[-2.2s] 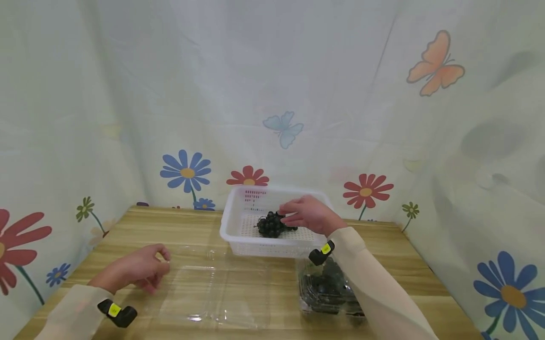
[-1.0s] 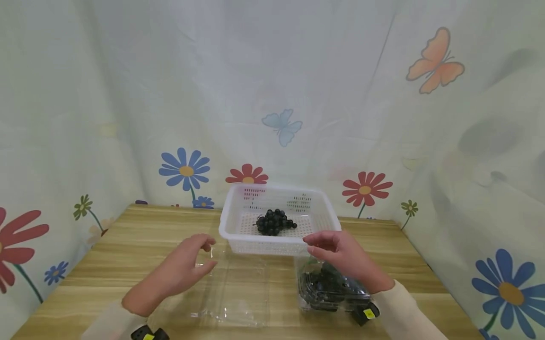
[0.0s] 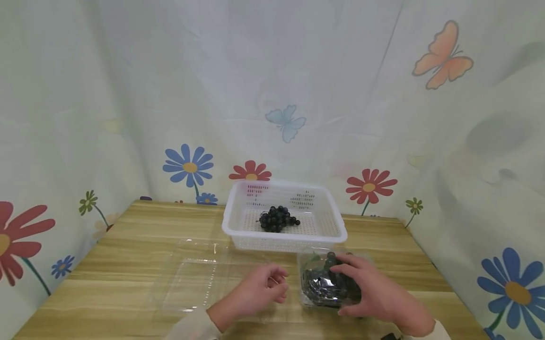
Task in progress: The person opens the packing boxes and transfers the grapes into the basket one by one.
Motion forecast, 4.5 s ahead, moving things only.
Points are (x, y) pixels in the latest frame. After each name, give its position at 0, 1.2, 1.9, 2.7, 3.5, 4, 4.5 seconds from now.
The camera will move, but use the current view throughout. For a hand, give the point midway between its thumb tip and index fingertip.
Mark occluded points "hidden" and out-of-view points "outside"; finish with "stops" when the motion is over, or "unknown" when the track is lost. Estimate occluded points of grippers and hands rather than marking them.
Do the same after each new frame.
large bunch of dark grapes with green leaf: (330, 282) (330, 282) (330, 282) (330, 282) (330, 282) (330, 282) (336, 293)
left hand: (283, 278) (296, 282) (298, 281) (298, 282) (299, 286) (296, 288) (290, 289)
right hand: (327, 287) (329, 285) (315, 282) (315, 279) (317, 276) (330, 268) (336, 254)

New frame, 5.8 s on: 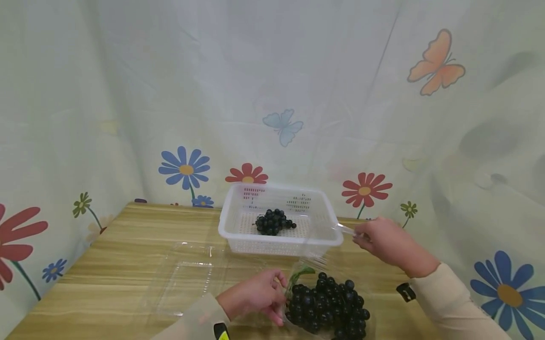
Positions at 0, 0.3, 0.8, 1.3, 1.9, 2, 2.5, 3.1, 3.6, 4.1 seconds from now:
clear plastic clamshell box: (330, 283) (334, 284) (339, 287) (344, 291) (349, 295) (349, 297) (349, 299) (348, 301) (344, 300) (341, 300)
large bunch of dark grapes with green leaf: (328, 305) (326, 306) (322, 309) (322, 310) (320, 307) (319, 307) (318, 306) (318, 306) (314, 303) (313, 301)
left hand: (280, 292) (280, 289) (279, 283) (278, 275) (274, 267) (274, 265) (268, 277) (281, 310) (277, 297) (275, 291)
right hand: (346, 242) (354, 244) (362, 252) (371, 261) (381, 276) (382, 280) (383, 287) (383, 290) (382, 298) (378, 306)

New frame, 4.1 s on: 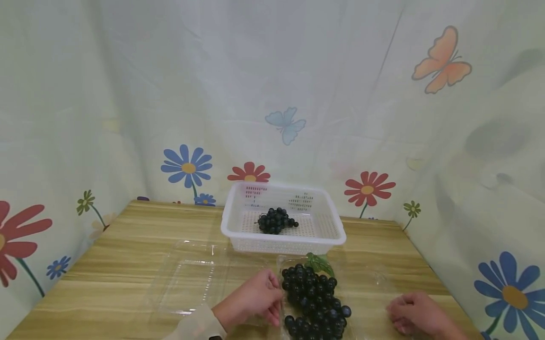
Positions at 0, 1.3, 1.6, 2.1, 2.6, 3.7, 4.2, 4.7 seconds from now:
right hand: (380, 305) (378, 308) (381, 298) (363, 287) (351, 277) (320, 276) (315, 278) (309, 284)

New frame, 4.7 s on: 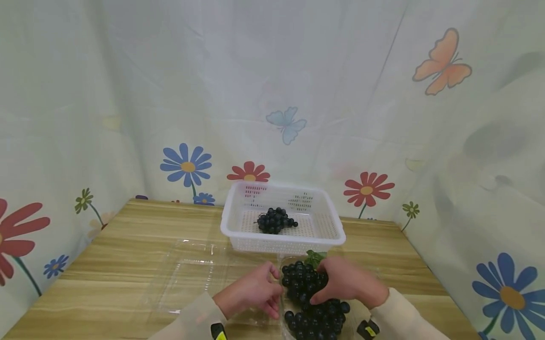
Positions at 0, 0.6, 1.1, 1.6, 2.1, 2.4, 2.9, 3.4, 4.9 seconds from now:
right hand: (308, 284) (306, 296) (303, 294) (304, 295) (304, 295) (303, 292) (304, 292) (303, 291) (300, 278)

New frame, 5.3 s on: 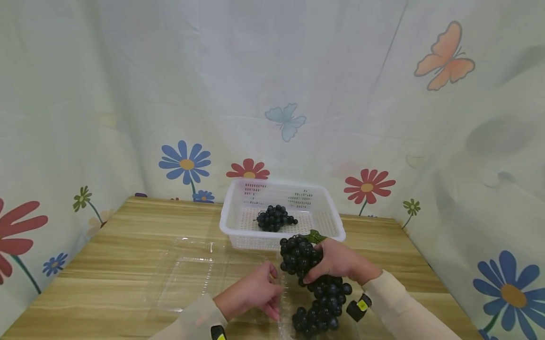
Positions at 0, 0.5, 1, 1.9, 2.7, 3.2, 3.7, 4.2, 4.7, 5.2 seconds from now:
clear plastic clamshell box: (340, 297) (339, 296) (339, 296) (336, 296) (333, 296) (331, 297) stops
large bunch of dark grapes with green leaf: (317, 282) (318, 273) (318, 258) (315, 230) (314, 201) (313, 191) (311, 195) (307, 199) (305, 204) (305, 209)
right hand: (301, 270) (299, 258) (299, 244) (298, 218) (303, 189) (304, 181) (303, 185) (299, 191) (300, 195) (298, 199)

